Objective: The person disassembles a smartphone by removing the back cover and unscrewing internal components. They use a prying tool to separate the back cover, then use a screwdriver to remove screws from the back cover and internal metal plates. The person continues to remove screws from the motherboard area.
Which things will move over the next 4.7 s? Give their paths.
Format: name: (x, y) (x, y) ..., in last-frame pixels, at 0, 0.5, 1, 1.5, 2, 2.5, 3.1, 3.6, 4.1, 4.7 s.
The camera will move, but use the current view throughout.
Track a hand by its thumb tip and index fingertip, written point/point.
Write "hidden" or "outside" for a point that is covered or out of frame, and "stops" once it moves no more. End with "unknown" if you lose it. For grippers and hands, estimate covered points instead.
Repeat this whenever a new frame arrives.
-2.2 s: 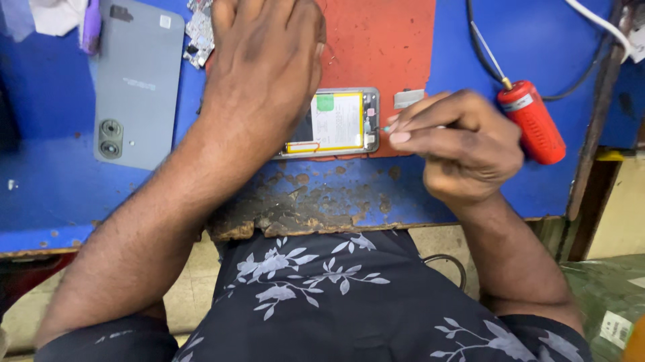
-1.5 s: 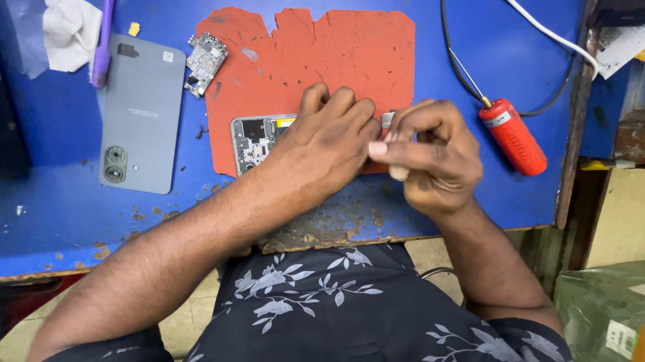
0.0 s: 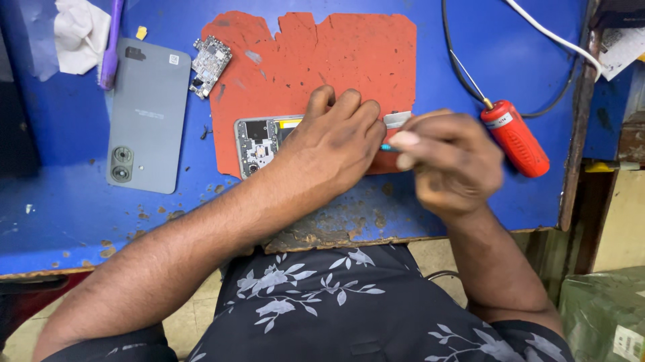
teal precision screwdriver: (391, 148) (405, 136) (383, 141) hidden hidden hidden hidden (371, 141) (415, 120) (388, 136)
left hand: (368, 145)/(366, 132) (328, 104)/(325, 90) (314, 90)/(310, 74) (344, 121)/(338, 111) (356, 152)/(359, 125) (365, 153)/(360, 125) (360, 148)/(354, 129) (359, 151)/(355, 130) (353, 128)/(348, 119) (305, 82)/(297, 72)
right hand: (408, 141)/(413, 132) (409, 136)/(430, 110) (378, 142)/(390, 122) (372, 149)/(360, 144) (378, 148)/(356, 144) (388, 144)/(366, 138) (389, 143)/(370, 138) (390, 139)/(373, 125) (420, 106)/(428, 88) (388, 128)/(393, 115)

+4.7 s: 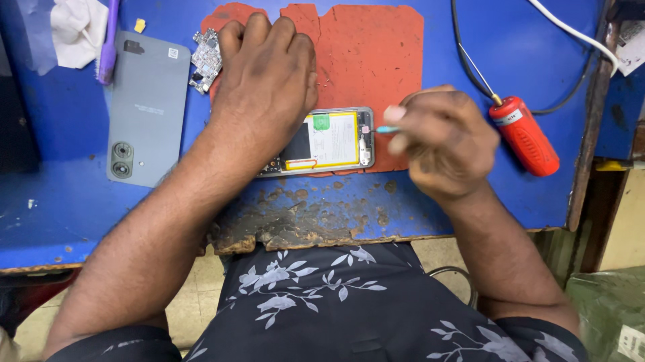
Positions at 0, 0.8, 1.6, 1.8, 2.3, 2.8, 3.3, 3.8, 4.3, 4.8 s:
teal precision screwdriver: (391, 130) hidden hidden hidden hidden (440, 105) stops
left hand: (306, 76)/(298, 64) (366, 142)/(371, 118) (367, 141)/(367, 122) (367, 136)/(370, 119) (368, 136)/(370, 117) (367, 128)/(367, 118) (360, 124)/(361, 114) (382, 124)/(373, 111) stops
right hand: (390, 122)/(396, 108) (396, 131)/(378, 124) (393, 128)/(384, 118) (401, 129)/(389, 120) (405, 125)/(387, 116) (452, 86)/(476, 66) (445, 89)/(466, 69) (437, 97)/(460, 74) (435, 101)/(459, 76) (438, 108)/(465, 78)

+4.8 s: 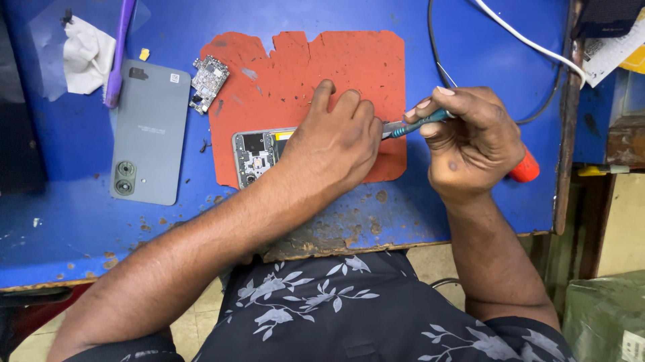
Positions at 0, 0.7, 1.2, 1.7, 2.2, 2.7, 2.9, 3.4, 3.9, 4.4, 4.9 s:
teal precision screwdriver: (418, 123) (393, 121) (371, 131) (369, 128) (369, 127) (369, 126) (370, 126) (376, 126) (382, 125) (389, 125) (408, 114)
left hand: (369, 140)/(359, 130) (302, 92)/(303, 72) (300, 99)/(315, 83) (329, 117)/(331, 104) (357, 136)/(355, 129) (355, 133)/(355, 124) (354, 135)/(355, 125) (359, 135)/(358, 124) (358, 137)/(353, 128) (356, 132)/(355, 124) (333, 106)/(328, 88)
right hand: (419, 123)/(440, 95) (395, 115)/(406, 93) (361, 141)/(373, 114) (382, 129)/(369, 120) (384, 123)/(363, 114) (382, 120)/(368, 108) (390, 117)/(372, 104) (383, 122)/(369, 112) (386, 123)/(367, 117) (407, 113)/(400, 104) (419, 97)/(425, 82)

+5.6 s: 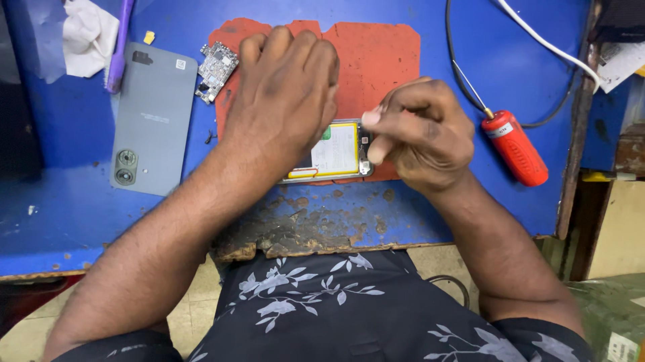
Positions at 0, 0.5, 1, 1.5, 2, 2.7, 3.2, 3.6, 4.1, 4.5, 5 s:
teal precision screwdriver: hidden hidden hidden hidden hidden hidden hidden hidden (441, 98) (427, 99) (407, 113)
left hand: (325, 94)/(323, 80) (353, 129)/(352, 114) (355, 132)/(356, 115) (359, 136)/(358, 118) (357, 132)/(357, 121) (360, 132)/(357, 121) (357, 134)/(355, 123) (358, 133)/(355, 124) (363, 122)/(358, 117) (319, 76)/(308, 68) (280, 180)/(268, 114)
right hand: (361, 135)/(368, 116) (387, 107)/(376, 108) (386, 112)/(372, 116) (377, 133)/(364, 117) (384, 115)/(366, 107) (382, 119)/(374, 113) (391, 122)/(371, 117) (396, 128)/(367, 110) (443, 94)/(474, 62) (428, 93)/(454, 67) (404, 97)/(406, 84)

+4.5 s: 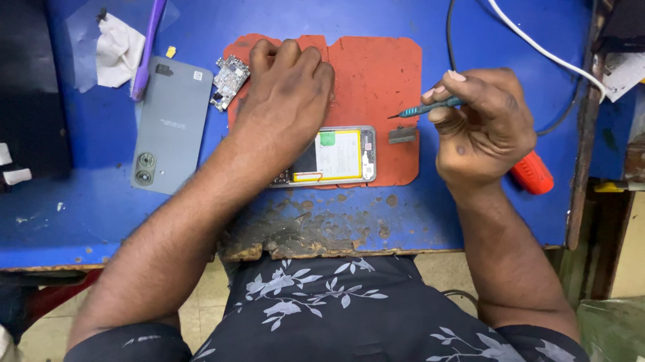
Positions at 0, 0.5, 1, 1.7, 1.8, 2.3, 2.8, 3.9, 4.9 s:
teal precision screwdriver: (427, 108) (409, 121) (467, 82) (345, 118) (346, 118) (336, 121) hidden (346, 123) hidden
opened smartphone with exposed battery: (310, 157) (308, 156) (341, 150) (359, 147) (360, 147) (367, 149) (367, 147) (370, 152) (371, 155)
small grey metal block: (402, 135) (397, 135) (413, 101) hidden hidden hidden (426, 101) stops
left hand: (327, 87)/(318, 80) (289, 183)/(280, 121) (318, 192)/(323, 129) (310, 189)/(309, 119) (311, 190)/(310, 121) (318, 191)/(317, 133) (319, 178)/(320, 114) (337, 138)/(336, 118) (335, 144)/(332, 125)
right hand: (428, 102)/(451, 78) (406, 106)/(407, 94) (473, 62)/(494, 45) (352, 109)/(345, 95) (354, 105)/(346, 93) (342, 127)/(332, 108) (356, 128)/(326, 124) (364, 112)/(341, 104) (366, 125)/(337, 112)

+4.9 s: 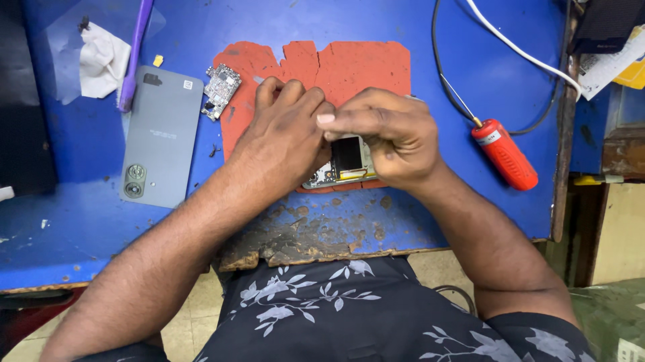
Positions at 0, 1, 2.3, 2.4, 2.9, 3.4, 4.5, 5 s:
teal precision screwdriver: hidden (347, 143) hidden hidden hidden hidden hidden (384, 124)
opened smartphone with exposed battery: (363, 157) (358, 155) (364, 156) (365, 158) (363, 155) (361, 155) (361, 154) (350, 154)
left hand: (327, 146)/(323, 128) (308, 101)/(300, 93) (321, 153)/(322, 131) (320, 149)/(325, 133) (330, 160)/(334, 137) (332, 157)/(334, 133) (329, 156)/(334, 130) (328, 139)/(322, 128)
right hand: (357, 127)/(329, 115) (345, 141)/(348, 117) (363, 156)/(325, 150) (358, 143)/(325, 138) (367, 142)/(330, 133) (365, 152)/(329, 147) (365, 142)/(333, 137) (392, 109)/(399, 93)

